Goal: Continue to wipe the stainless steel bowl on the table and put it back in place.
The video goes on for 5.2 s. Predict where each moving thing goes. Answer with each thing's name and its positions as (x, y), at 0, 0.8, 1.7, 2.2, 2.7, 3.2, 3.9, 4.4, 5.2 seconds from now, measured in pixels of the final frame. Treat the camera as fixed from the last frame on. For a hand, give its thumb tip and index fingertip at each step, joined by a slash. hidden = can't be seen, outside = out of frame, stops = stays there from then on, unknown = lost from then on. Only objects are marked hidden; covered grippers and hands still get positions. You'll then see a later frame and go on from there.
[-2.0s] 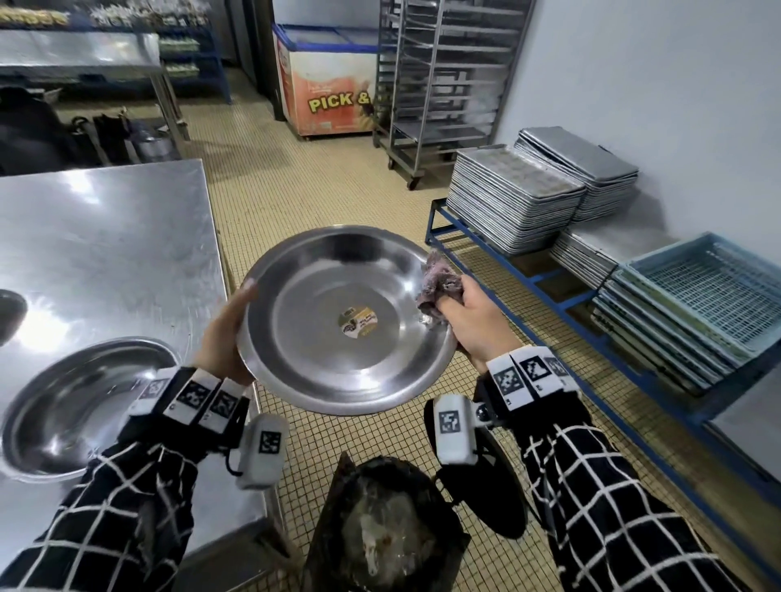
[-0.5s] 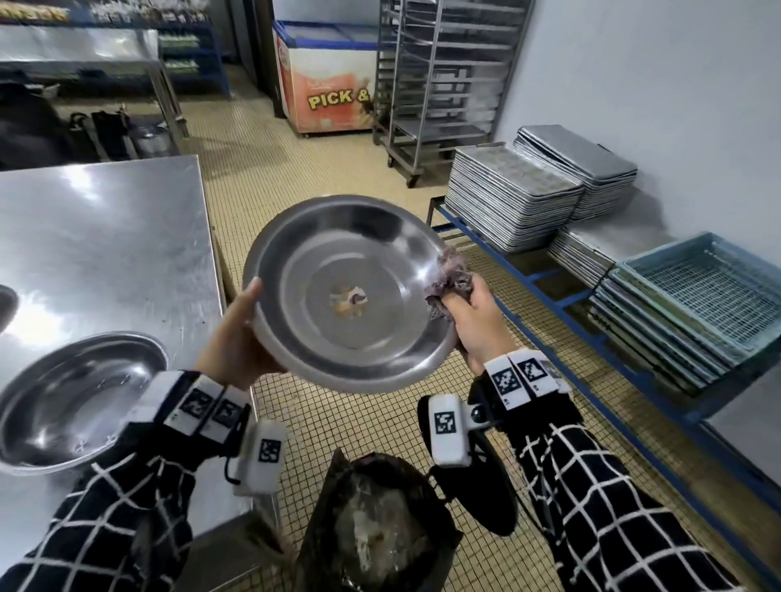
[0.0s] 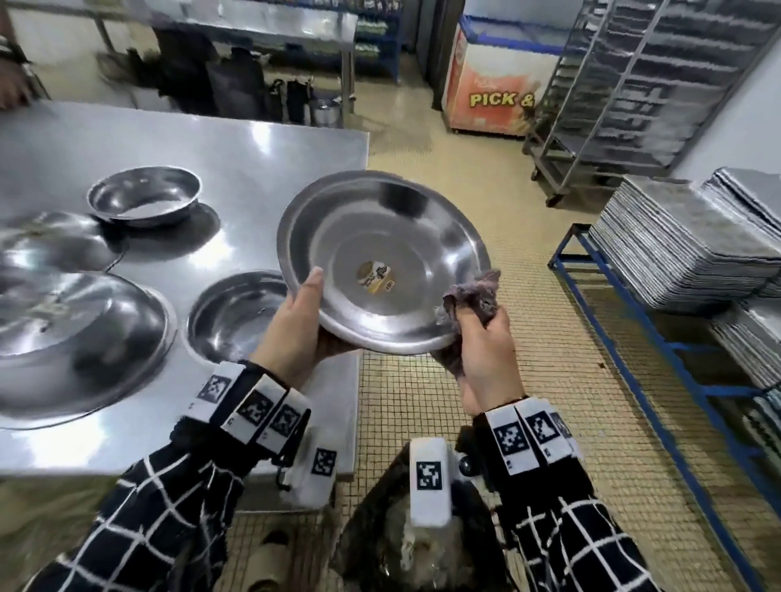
stainless steel bowl with sticker: (383, 261) (264, 218) (270, 225) stops
stainless steel bowl with sticker: (56, 243) (56, 243) (56, 243) (28, 251) (56, 261) (63, 265) outside (55, 183) (391, 336)
purple-grey wiping cloth: (472, 299) (325, 217) (195, 188) (78, 232) (97, 246) hidden hidden hidden (493, 350)
left hand: (321, 268)/(343, 281) (212, 227)/(209, 230) (67, 216)/(66, 208) outside outside outside outside outside (295, 280)/(295, 288)
right hand: (456, 302)/(462, 300) (323, 219)/(325, 226) (190, 181)/(193, 162) (77, 213)/(75, 215) (70, 233)/(97, 237) (64, 229)/(98, 242) (10, 177)/(25, 175) (88, 143)/(116, 145) (478, 351)/(502, 331)

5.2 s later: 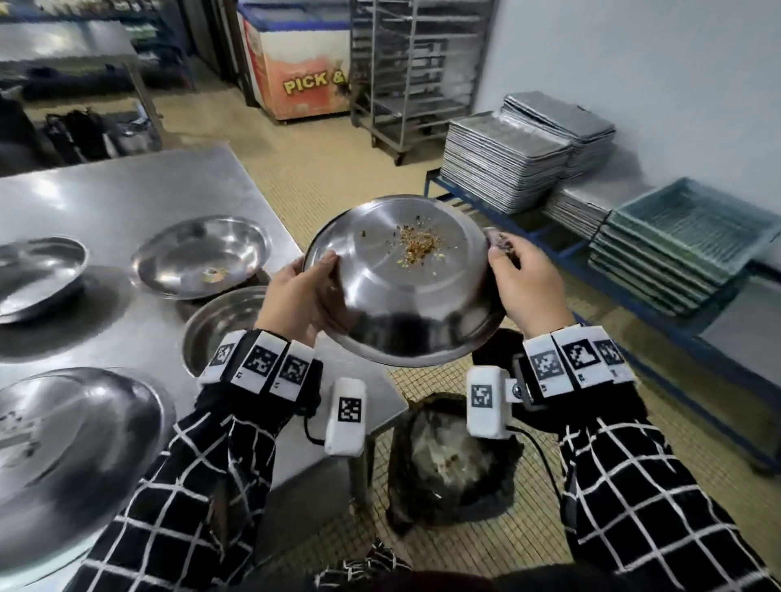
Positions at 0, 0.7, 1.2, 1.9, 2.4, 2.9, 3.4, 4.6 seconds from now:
stainless steel bowl with sticker: (408, 280) (480, 258) (453, 247) (448, 245) (458, 237) (500, 217) (475, 208) (492, 226)
purple-grey wiping cloth: (499, 243) (556, 248) (473, 205) (467, 209) (475, 273) (511, 199) (492, 226) (530, 245)
left hand: (334, 257)/(335, 264) (405, 236)/(419, 249) (382, 247)/(391, 254) (393, 241)/(403, 246) (402, 235)/(413, 237) (443, 216)/(457, 215) (415, 209)/(430, 211) (437, 214)/(452, 218)
right hand: (494, 245)/(494, 230) (555, 250)/(553, 247) (488, 202)/(475, 191) (475, 207)/(463, 197) (497, 281)/(486, 270) (494, 217)/(486, 194) (487, 255)/(478, 228) (539, 237)/(534, 228)

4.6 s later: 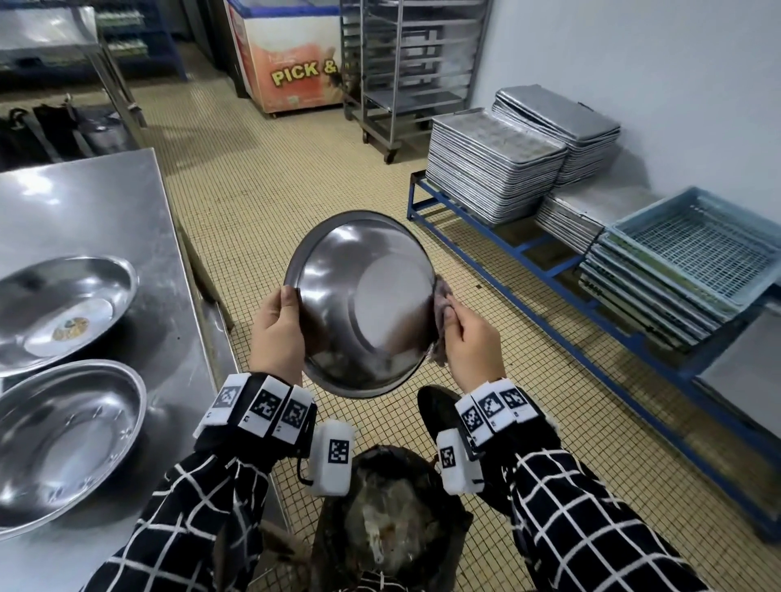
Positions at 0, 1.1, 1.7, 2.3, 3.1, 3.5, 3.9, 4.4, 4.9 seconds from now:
stainless steel bowl with sticker: (362, 304) (368, 338) (388, 348) (376, 355) (388, 329) (394, 338) (401, 357) (386, 346) (387, 322)
purple-grey wiping cloth: (439, 315) (414, 265) (453, 292) (404, 278) (458, 270) (490, 316) (453, 289) (439, 276) (405, 275)
left hand: (290, 284)/(311, 289) (306, 297)/(322, 317) (327, 319)/(326, 293) (347, 295)/(355, 319) (331, 288)/(347, 307) (320, 317)/(326, 312) (357, 313)/(361, 327) (344, 297)/(357, 310) (341, 276)/(351, 300)
right hand: (448, 307)/(450, 290) (408, 281)/(410, 270) (447, 289)/(443, 292) (393, 308)/(403, 288) (461, 282)/(459, 275) (486, 306)/(479, 304) (452, 291)/(450, 281) (436, 295)/(429, 287) (377, 303)/(382, 269)

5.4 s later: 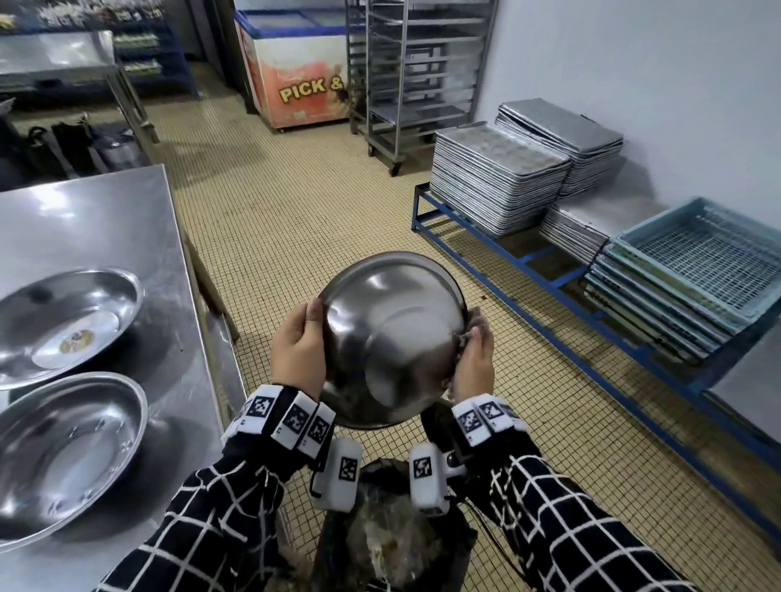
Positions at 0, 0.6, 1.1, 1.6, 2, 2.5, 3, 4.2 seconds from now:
stainless steel bowl with sticker: (390, 339) (409, 356) (395, 368) (381, 353) (385, 358) (404, 345) (394, 367) (400, 344)
purple-grey wiping cloth: (472, 327) (461, 289) (396, 304) (418, 303) (467, 316) (486, 285) (443, 277) (480, 291)
left hand: (315, 300)/(335, 315) (364, 318)/(361, 318) (354, 306)/(358, 332) (332, 304)/(340, 332) (341, 309)/(346, 334) (330, 322)/(332, 297) (352, 315)/(363, 329) (354, 297)/(368, 316)
right hand: (475, 327)/(467, 319) (461, 287)/(457, 291) (386, 334)/(383, 311) (417, 320)/(418, 305) (467, 321)/(459, 317) (481, 280)/(472, 281) (451, 282)/(449, 283) (489, 306)/(485, 290)

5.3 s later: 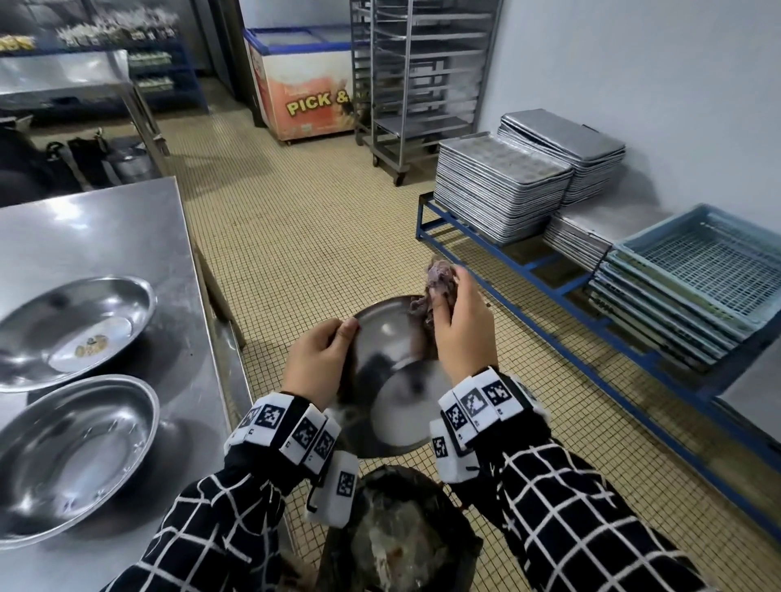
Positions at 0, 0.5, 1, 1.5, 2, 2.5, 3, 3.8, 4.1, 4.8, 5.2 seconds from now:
stainless steel bowl with sticker: (390, 376) (386, 338) (393, 341) (420, 327) (395, 271) (373, 330) (373, 331) (351, 251) (360, 220) (360, 243) (371, 286)
purple-grey wiping cloth: (438, 283) (466, 335) (446, 283) (486, 366) (488, 324) (417, 291) (377, 390) (372, 347) (332, 299) (418, 281) (480, 255)
left hand: (353, 316)/(360, 337) (320, 296)/(337, 314) (333, 297)/(350, 317) (335, 275)/(340, 284) (369, 322)/(366, 318) (324, 311)/(327, 323) (314, 302)/(313, 317) (292, 268)/(291, 257) (298, 240)/(301, 229) (303, 259)/(308, 250) (300, 279)/(304, 270)
right hand: (428, 294)/(439, 280) (474, 319)/(457, 341) (449, 296)/(442, 300) (479, 320)/(466, 337) (454, 308)/(447, 321) (429, 308)/(423, 296) (398, 397)/(377, 395) (386, 354)/(378, 334) (336, 340)/(336, 300) (408, 299)/(423, 265) (452, 265)/(460, 276)

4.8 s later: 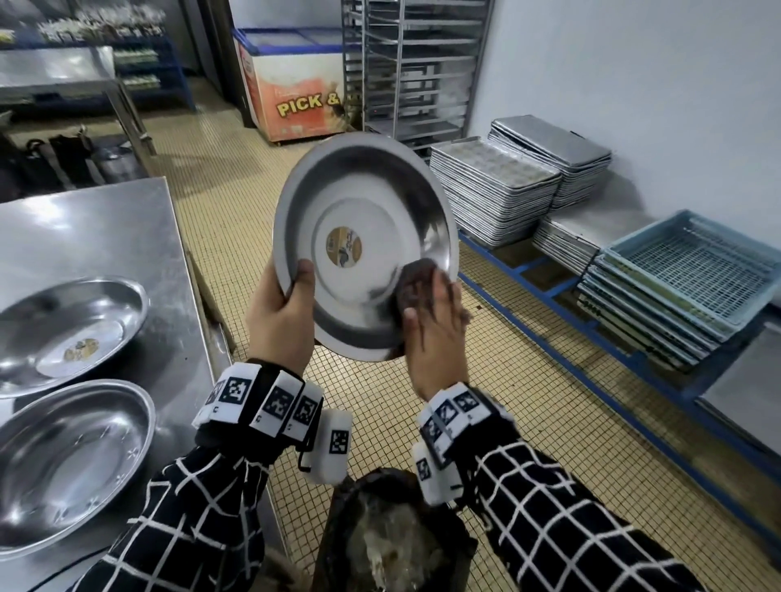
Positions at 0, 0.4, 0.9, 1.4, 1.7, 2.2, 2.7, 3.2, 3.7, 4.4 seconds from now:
stainless steel bowl with sticker: (366, 247) (374, 289) (337, 241) (358, 268) (358, 259) (384, 270) (386, 279) (345, 266) (350, 259) (359, 268)
purple-grey wiping cloth: (420, 284) (480, 259) (443, 302) (369, 320) (377, 319) (452, 280) (488, 294) (441, 299) (412, 272) (439, 234)
left hand: (309, 262)/(314, 254) (305, 282)/(309, 273) (320, 318)/(322, 318) (302, 295)/(309, 298) (306, 283)/(309, 285) (335, 298)/(338, 301) (347, 309)/(327, 290) (320, 316)/(330, 320) (307, 291)/(314, 300) (319, 301)/(328, 307)
right hand: (411, 302)/(424, 268) (453, 269)/(460, 279) (439, 291)/(430, 294) (359, 363)/(357, 326) (361, 349)/(359, 321) (430, 303)/(454, 276) (465, 298)/(478, 287) (411, 311)/(421, 292) (398, 323)/(393, 304) (431, 264)/(457, 231)

